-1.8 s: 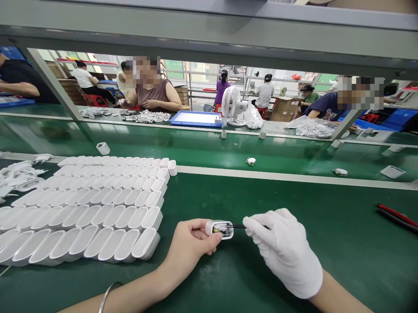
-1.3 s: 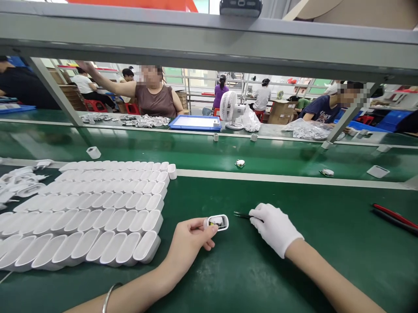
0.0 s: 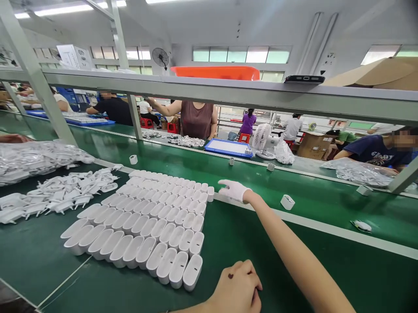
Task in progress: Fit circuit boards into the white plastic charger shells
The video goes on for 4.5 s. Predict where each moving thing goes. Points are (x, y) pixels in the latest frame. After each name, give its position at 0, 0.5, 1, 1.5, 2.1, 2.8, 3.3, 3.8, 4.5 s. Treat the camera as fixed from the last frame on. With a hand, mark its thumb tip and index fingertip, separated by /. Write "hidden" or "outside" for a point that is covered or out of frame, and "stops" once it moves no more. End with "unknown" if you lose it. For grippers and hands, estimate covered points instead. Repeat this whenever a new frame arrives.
white charger shell: (210, 194) (210, 194) (234, 223) (272, 268) (281, 284) (281, 286) (282, 283) (288, 289) (304, 293)
small circuit board with white pad: hidden hidden hidden (300, 302) (318, 297) (306, 294) hidden hidden (302, 296)
left hand: (254, 298)/(261, 295) (243, 271)/(258, 254) (239, 271)/(251, 245) (260, 285)/(268, 263) (259, 293)/(277, 272) (263, 296)/(282, 278) (269, 298)/(281, 277) (271, 302)/(286, 278) outside/(294, 293)
right hand: (221, 195)/(223, 188) (253, 247)/(246, 236) (242, 241)/(234, 235) outside/(293, 306) (308, 309)/(302, 294) (305, 310)/outside unknown

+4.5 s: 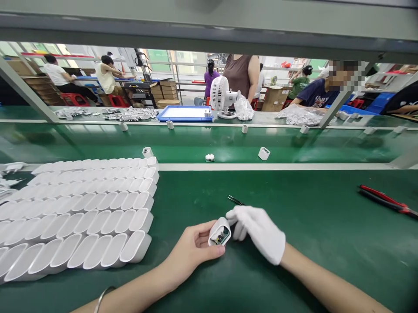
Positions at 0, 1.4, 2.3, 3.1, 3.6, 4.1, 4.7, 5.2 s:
black tweezers: (238, 202) (234, 219) (230, 217) (231, 223) (240, 219) stops
white charger shell: (219, 233) (187, 229) (183, 229) (197, 236) (200, 253) (203, 269) (226, 157) (204, 152)
small circuit board with white pad: (221, 235) (210, 226) (208, 225) (212, 232) hidden hidden hidden hidden
small circuit board with white pad: (210, 157) (210, 157) (210, 157) (210, 157) (210, 157) (210, 157) (210, 157) (245, 195)
left hand: (228, 248)/(230, 228) (213, 227)/(216, 224) (212, 226)/(216, 223) (216, 234)/(217, 225) (206, 250)/(212, 237) (213, 275)/(226, 258) (143, 236)/(146, 239) (144, 245)/(159, 246)
right hand: (231, 208)/(227, 215) (254, 214)/(239, 214) (258, 217)/(237, 215) (257, 223)/(234, 223) (245, 218)/(237, 211) (231, 249)/(222, 227) (229, 154)/(232, 160) (247, 194)/(249, 190)

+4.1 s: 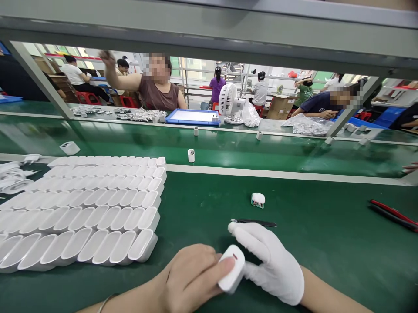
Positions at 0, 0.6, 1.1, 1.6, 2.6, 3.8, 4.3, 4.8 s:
black tweezers: (255, 223) (255, 223) (255, 223) (255, 223) (255, 223) (247, 217) (264, 225) (264, 225)
white charger shell: (231, 268) (237, 161) (223, 155) stops
white charger shell: (143, 245) hidden hidden (210, 229) (216, 250) (212, 229) (230, 255) (243, 302)
small circuit board with white pad: (258, 200) (258, 200) (257, 200) (256, 204) hidden (214, 231) hidden hidden
left hand: (223, 280)/(236, 263) (152, 235)/(154, 238) (154, 243)/(167, 247) (212, 245)/(212, 211) (208, 247)/(222, 226) (211, 224)/(219, 219) (224, 265)/(226, 227) outside
right hand: (240, 255)/(233, 231) (237, 159)/(239, 164) (254, 200)/(256, 196) (264, 209)/(254, 198) unknown

